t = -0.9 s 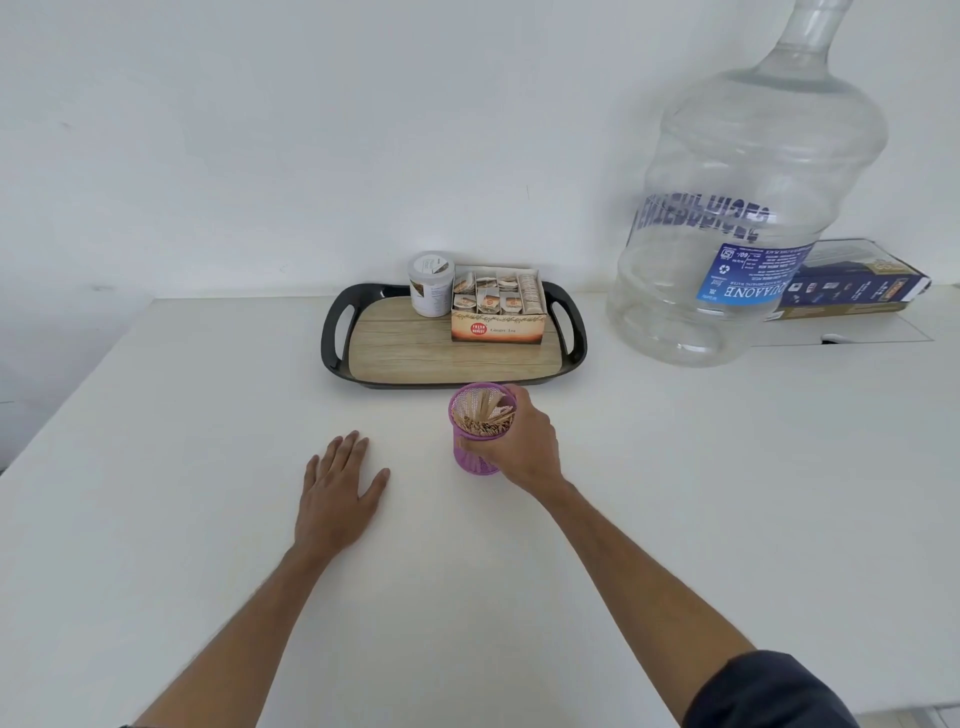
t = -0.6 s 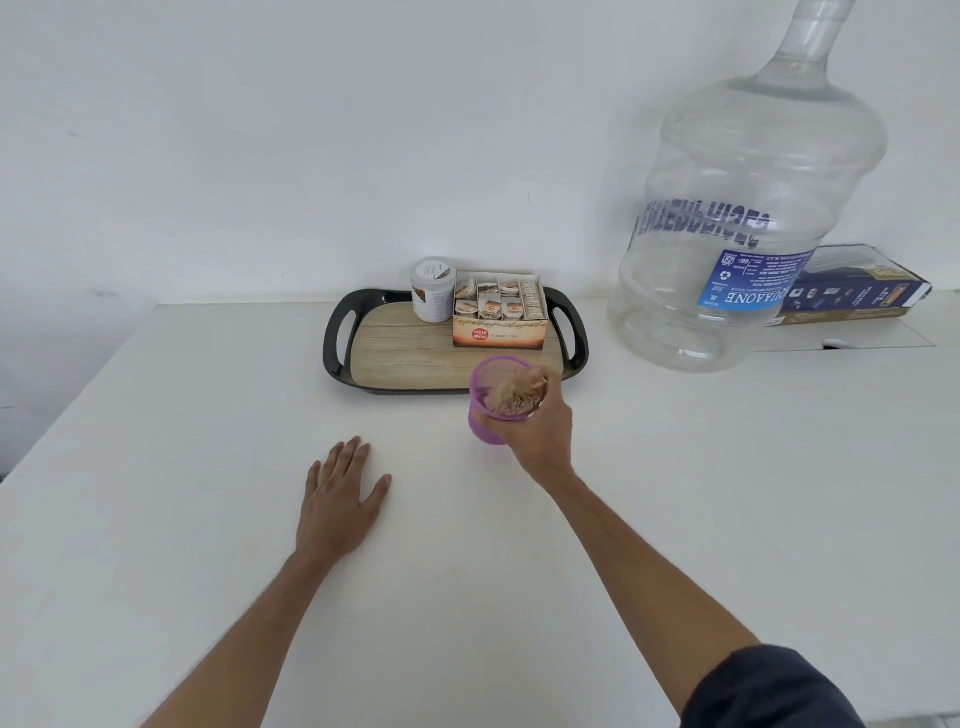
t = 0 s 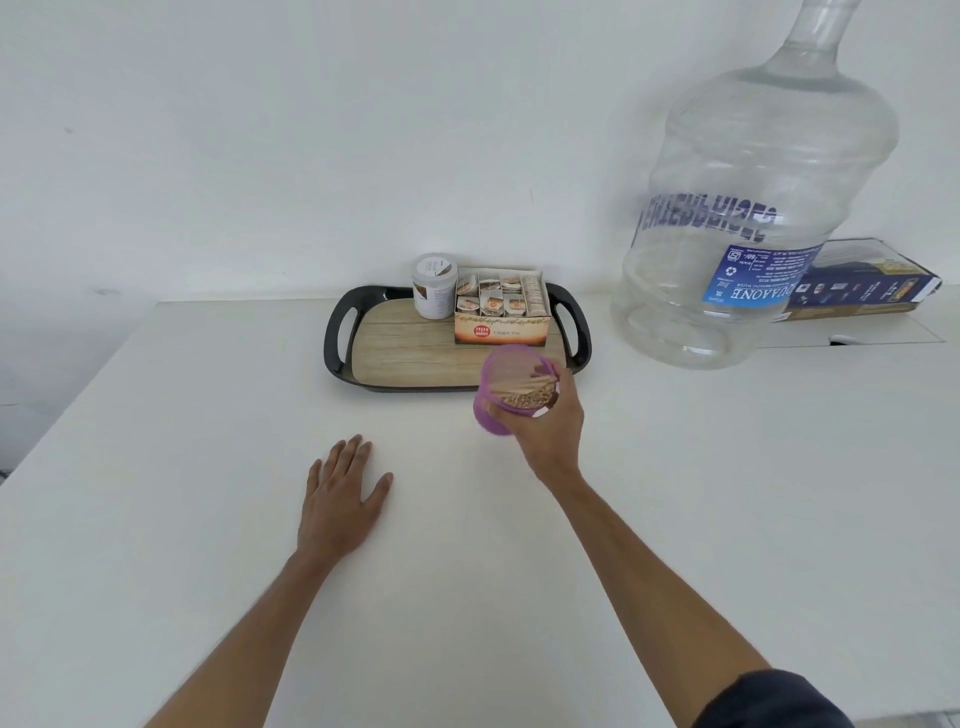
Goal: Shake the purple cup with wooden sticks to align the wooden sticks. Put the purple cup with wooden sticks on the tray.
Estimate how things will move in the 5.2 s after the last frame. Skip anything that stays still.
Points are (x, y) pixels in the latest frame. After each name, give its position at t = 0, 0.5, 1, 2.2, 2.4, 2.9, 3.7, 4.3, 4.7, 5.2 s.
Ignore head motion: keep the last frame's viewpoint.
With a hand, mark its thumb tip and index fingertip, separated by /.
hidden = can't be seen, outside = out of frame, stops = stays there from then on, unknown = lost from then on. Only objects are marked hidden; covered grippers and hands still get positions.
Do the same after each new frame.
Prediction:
purple cup with wooden sticks: (514, 390) (478, 434) (471, 438) (468, 437) (469, 437) (474, 429) (460, 415) (406, 326) (399, 317) (386, 295)
left hand: (382, 475)/(363, 442) (394, 476)/(367, 437) (498, 472)/(466, 413) (486, 475)/(461, 424) (480, 476)/(448, 429) (496, 467)/(454, 409) (469, 462)/(434, 406) (318, 407)/(297, 383) (299, 385)/(277, 365) (298, 380)/(278, 363)
right hand: (484, 407)/(536, 363) (454, 459)/(496, 399) (454, 454)/(476, 424) (441, 443)/(493, 383) (453, 460)/(491, 374) (450, 451)/(510, 386) (430, 433)/(482, 391) (384, 341)/(425, 311) (381, 336)/(415, 305) (374, 313)/(399, 297)

